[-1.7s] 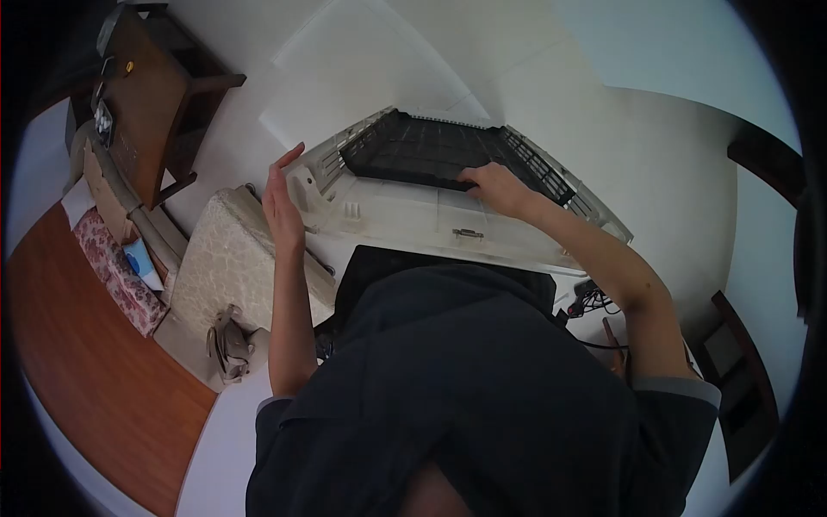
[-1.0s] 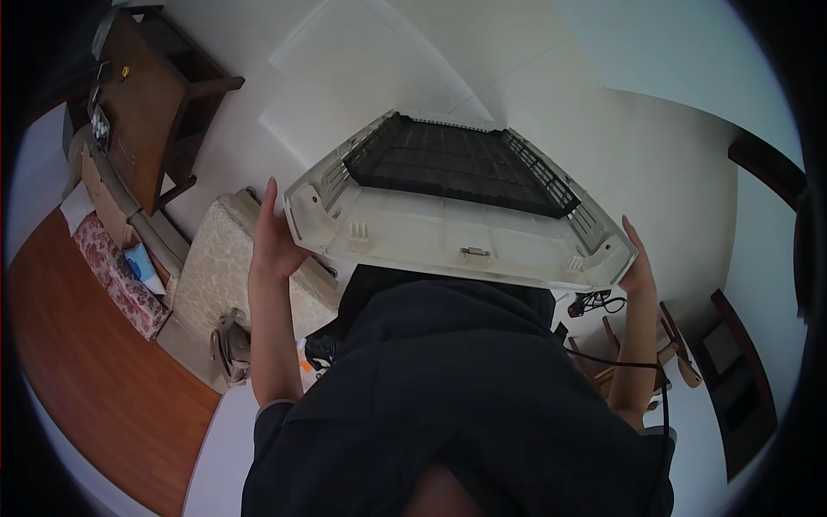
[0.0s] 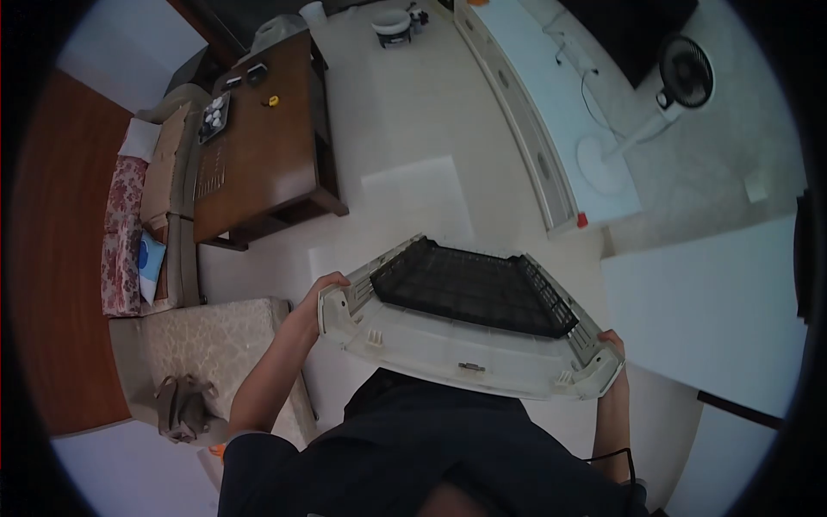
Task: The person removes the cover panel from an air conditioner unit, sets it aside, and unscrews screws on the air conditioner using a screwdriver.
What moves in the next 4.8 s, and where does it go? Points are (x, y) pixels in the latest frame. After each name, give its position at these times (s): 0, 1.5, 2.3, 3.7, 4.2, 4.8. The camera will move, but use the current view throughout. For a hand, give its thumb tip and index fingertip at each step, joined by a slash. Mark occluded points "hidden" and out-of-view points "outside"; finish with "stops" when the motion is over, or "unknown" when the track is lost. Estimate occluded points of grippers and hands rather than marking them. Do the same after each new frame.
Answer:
white air conditioner cover panel with black filter: (468, 321) (360, 83) (372, 66) (300, 17) outside outside
left hand: (339, 281)/(353, 287) (208, 95)/(229, 98) (191, 95)/(209, 105) (184, 36)/(196, 39) outside outside
right hand: (603, 335)/(579, 328) (545, 102)/(527, 119) (594, 101)/(574, 114) (558, 15)/(528, 23) outside outside/(574, 5)

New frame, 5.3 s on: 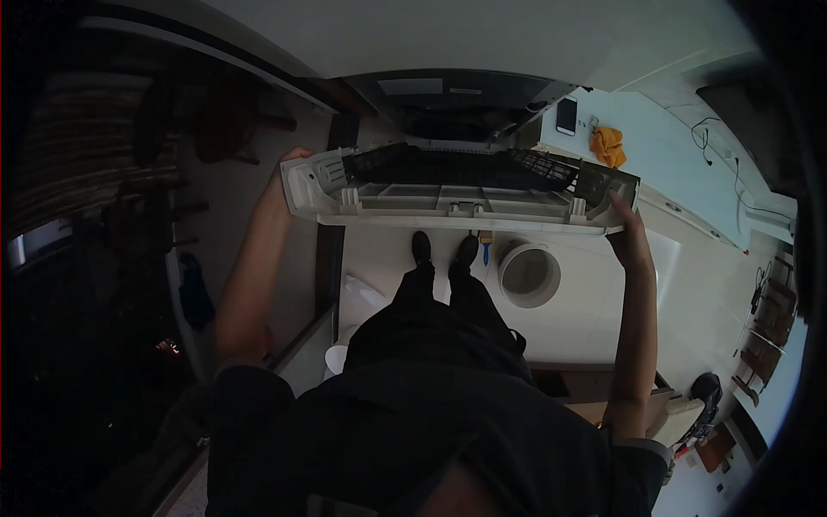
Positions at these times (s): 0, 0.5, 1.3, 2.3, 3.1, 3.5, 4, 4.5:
white air conditioner cover panel with black filter: (457, 185) (436, 179) (450, 188) (462, 239) (448, 225) stops
left hand: (309, 150)/(324, 156) (298, 138)/(314, 144) (346, 170)/(370, 178) (408, 144)/(409, 143) (432, 126)/(440, 114) (428, 134)/(438, 121) (397, 141)/(400, 138) (413, 126)/(417, 121)
right hand: (618, 191)/(600, 185) (574, 215)/(575, 199) (503, 233)/(507, 231) (497, 302)/(505, 307) (461, 263)/(471, 269) stops

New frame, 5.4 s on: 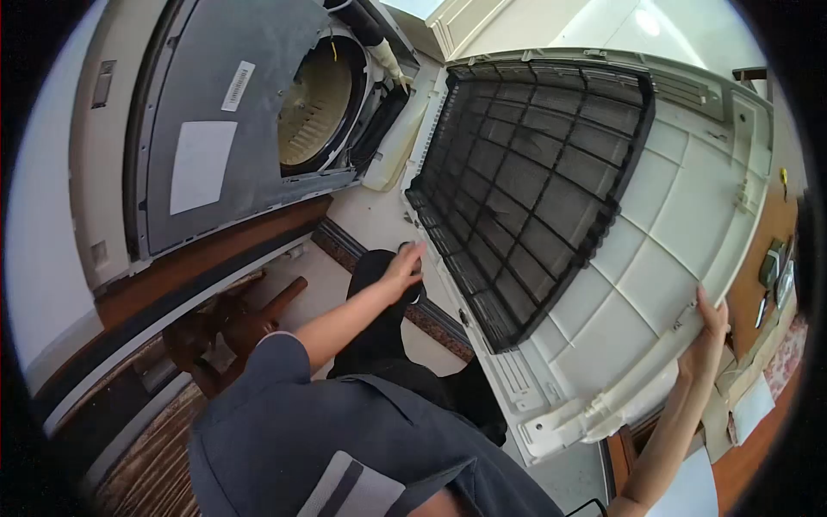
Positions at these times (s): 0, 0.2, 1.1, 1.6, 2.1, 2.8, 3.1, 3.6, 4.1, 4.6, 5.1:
white air conditioner cover panel with black filter: (588, 213) (595, 220) (584, 218) (553, 179) (451, 115) (428, 109) (465, 17) stops
left hand: (415, 243)/(420, 247) (463, 290)/(493, 294) (460, 355)/(469, 340) (409, 335)/(424, 328) (317, 315)/(327, 297) outside/(137, 453) outside/(247, 515) unknown
right hand: (704, 291)/(701, 278) (712, 302)/(707, 280) (729, 376)/(733, 343) (742, 307)/(729, 272) unknown

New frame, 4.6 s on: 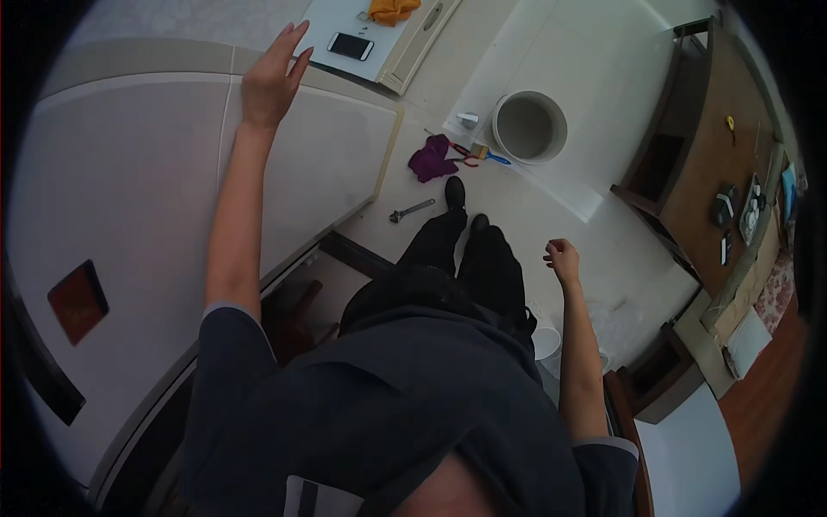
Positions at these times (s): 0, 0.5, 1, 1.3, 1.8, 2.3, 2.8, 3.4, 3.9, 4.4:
red and black screwdriver: (459, 149) (459, 149) (449, 129) (475, 175) (633, 156) (726, 96) outside outside outside outside
orange cloth: (392, 10) (392, 10) (392, 10) (392, 10) (392, 10) (392, 10) (392, 10) outside outside outside
small metal screws: hidden hidden hidden hidden (373, 24) (373, 24) (373, 24) (373, 24) (377, 27) (363, 6)
left hand: (315, 55)/(314, 24) (437, 179)/(429, 178) (460, 127)/(452, 130) (480, 174)/(479, 179) (563, 186)/(555, 162) (636, 148)/(625, 147) (509, 68)/(486, 71) outside (366, 6)/(366, 9) outside
right hand: (549, 244)/(549, 242) (495, 229)/(506, 212) (502, 210)/(511, 197) (507, 225)/(517, 214) (626, 160)/(624, 168) (720, 103)/(724, 112) outside outside outside outside

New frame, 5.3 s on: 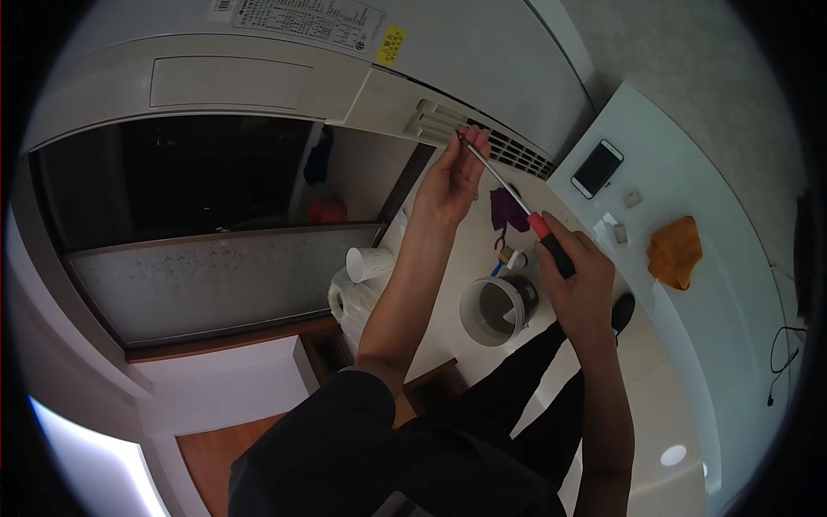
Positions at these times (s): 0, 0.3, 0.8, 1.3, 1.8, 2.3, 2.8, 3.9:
red and black screwdriver: (538, 224) (535, 213) (422, 225) (403, 245) (365, 301) (380, 333) (378, 345) (368, 306)
small metal screws: (461, 136) (461, 127) (394, 142) (402, 155) hidden hidden hidden hidden
left hand: (446, 136)/(461, 127) (450, 128)/(465, 124) (339, 151)/(357, 146) (336, 169)/(346, 165) (311, 275)/(312, 275) (331, 294)/(333, 294) (331, 309)/(333, 308) (322, 271)/(326, 268)
right hand: (543, 247)/(550, 216) (542, 236)/(546, 214) (432, 251)/(428, 214) (410, 266)/(402, 237) (356, 221)/(334, 214) (359, 190)/(337, 186) (353, 182)/(335, 178) (350, 309)/(362, 295)

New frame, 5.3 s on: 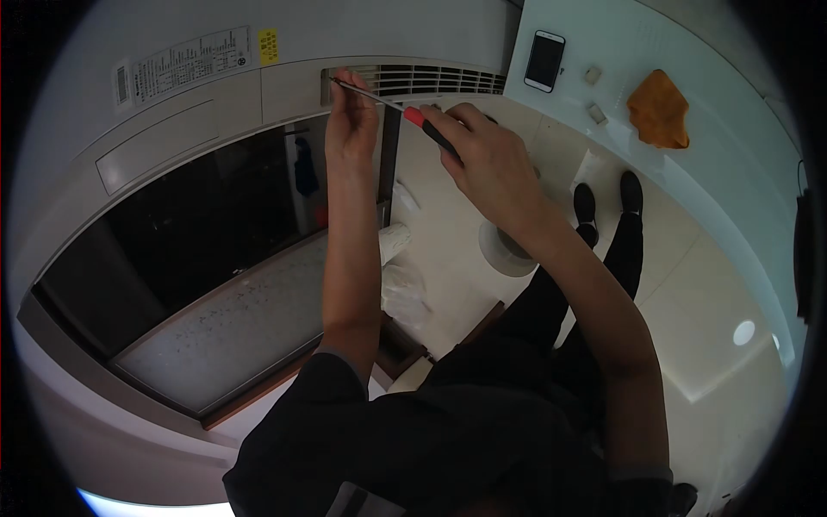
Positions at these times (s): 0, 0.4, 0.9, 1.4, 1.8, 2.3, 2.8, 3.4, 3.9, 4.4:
red and black screwdriver: (413, 115) (407, 108) (391, 104) (370, 97) (392, 87) (397, 93) (385, 98) (385, 103) (375, 94) (380, 92)
left hand: (328, 86)/(339, 72) (324, 83)/(333, 70) (320, 83)/(328, 71) (363, 91)/(388, 53) (374, 91)/(387, 57) (371, 82)/(393, 67) (371, 93)/(385, 73) (365, 96)/(380, 74) (350, 89)/(374, 60) (368, 91)/(380, 67)
right hand: (451, 148)/(432, 111) (448, 138)/(428, 98) (436, 129)/(414, 96) (391, 129)/(396, 109) (405, 104)/(412, 108) (414, 107)/(434, 121) (390, 133)/(435, 108) (394, 134)/(432, 135) (403, 119)/(440, 97) (398, 120)/(436, 97)

